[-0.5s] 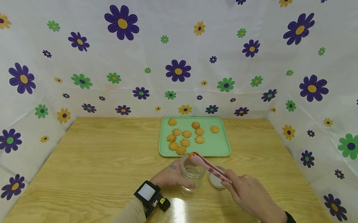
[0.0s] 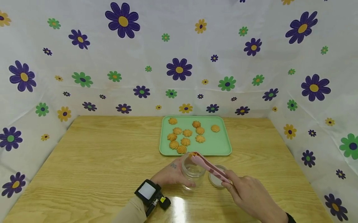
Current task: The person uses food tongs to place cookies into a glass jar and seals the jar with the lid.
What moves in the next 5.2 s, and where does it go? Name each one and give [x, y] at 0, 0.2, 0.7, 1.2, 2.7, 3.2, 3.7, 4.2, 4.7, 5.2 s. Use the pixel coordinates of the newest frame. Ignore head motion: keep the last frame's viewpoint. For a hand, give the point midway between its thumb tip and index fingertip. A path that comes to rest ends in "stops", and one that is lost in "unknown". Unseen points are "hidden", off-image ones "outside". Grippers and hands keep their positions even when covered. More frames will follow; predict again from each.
pink food tongs: [210, 167] [210, 167] [212, 164] [215, 145] [208, 147] [212, 145] [217, 145] [208, 160] [209, 165] [208, 168]
flower-shaped butter cookie: [193, 154] [193, 154] [193, 170] stops
flower-shaped butter cookie: [200, 139] [200, 139] [200, 139] [200, 139] [201, 142] [201, 140] [201, 135] [190, 151] [190, 158] [190, 160]
right hand: [215, 177] [215, 177] [214, 170] [215, 151] [207, 153] [211, 153] [215, 155] [211, 166] [212, 173] [212, 173]

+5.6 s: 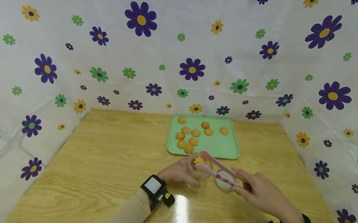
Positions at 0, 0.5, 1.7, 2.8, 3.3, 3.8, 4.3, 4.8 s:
pink food tongs: [217, 170] [217, 168] [201, 141] [192, 145] [191, 146] [188, 145] [192, 145] [197, 146]
flower-shaped butter cookie: [199, 160] [199, 170] hidden hidden hidden hidden hidden hidden
right hand: [221, 176] [221, 178] [203, 148] [194, 150] [194, 151] [191, 150] [196, 149] [201, 151]

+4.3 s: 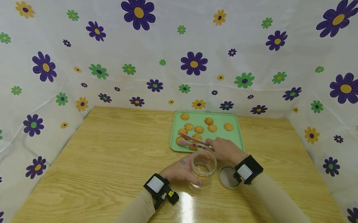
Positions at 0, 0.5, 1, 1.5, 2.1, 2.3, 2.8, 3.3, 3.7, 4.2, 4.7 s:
pink food tongs: [195, 142] [200, 143] [208, 141] [218, 143] [225, 162] [226, 164] [224, 168] [224, 167] [223, 167] [224, 153] [209, 144]
flower-shaped butter cookie: [181, 141] [184, 140] [191, 137] [200, 135] [203, 154] [203, 156] [201, 160] [201, 160] [202, 160] [199, 167] [199, 167]
right hand: [199, 147] [203, 149] [211, 149] [223, 154] [231, 172] [232, 175] [231, 178] [229, 176] [229, 176] [226, 163] [212, 152]

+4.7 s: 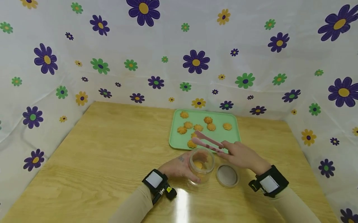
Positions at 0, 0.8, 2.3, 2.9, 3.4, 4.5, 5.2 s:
pink food tongs: [208, 142] [200, 145] [219, 144] [222, 158] [223, 162] [223, 159] [222, 134]
flower-shaped butter cookie: [192, 144] [192, 144] [204, 133] [202, 148] [202, 153] [199, 165] hidden
right hand: [212, 150] [205, 150] [219, 154] [223, 164] [225, 169] [223, 165] [220, 142]

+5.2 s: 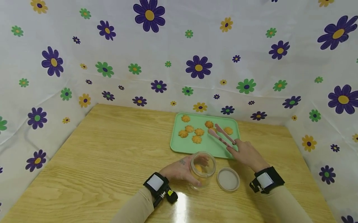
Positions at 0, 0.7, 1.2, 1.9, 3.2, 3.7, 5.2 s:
pink food tongs: [223, 138] [221, 135] [220, 134] [217, 137] [229, 149] [231, 154] [224, 171]
flower-shaped butter cookie: [212, 131] [212, 131] [212, 131] [210, 130] [213, 138] [214, 142] [204, 159]
right hand: [221, 146] [219, 142] [219, 143] [217, 145] [227, 160] [231, 168] [227, 181]

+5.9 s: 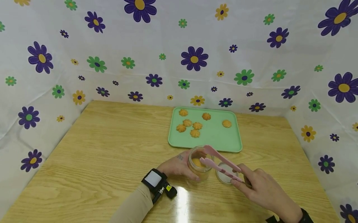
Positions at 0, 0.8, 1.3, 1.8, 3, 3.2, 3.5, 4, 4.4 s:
pink food tongs: [221, 165] [224, 144] [209, 139] [205, 136] [210, 141] [210, 141] [211, 141] [213, 141] [220, 142]
flower-shaped butter cookie: [195, 133] [195, 133] [195, 133] [195, 133] [194, 135] [194, 135] [195, 134] [197, 134] [202, 133]
right hand: [225, 175] [224, 157] [210, 146] [207, 144] [212, 149] [213, 149] [213, 150] [216, 151] [223, 154]

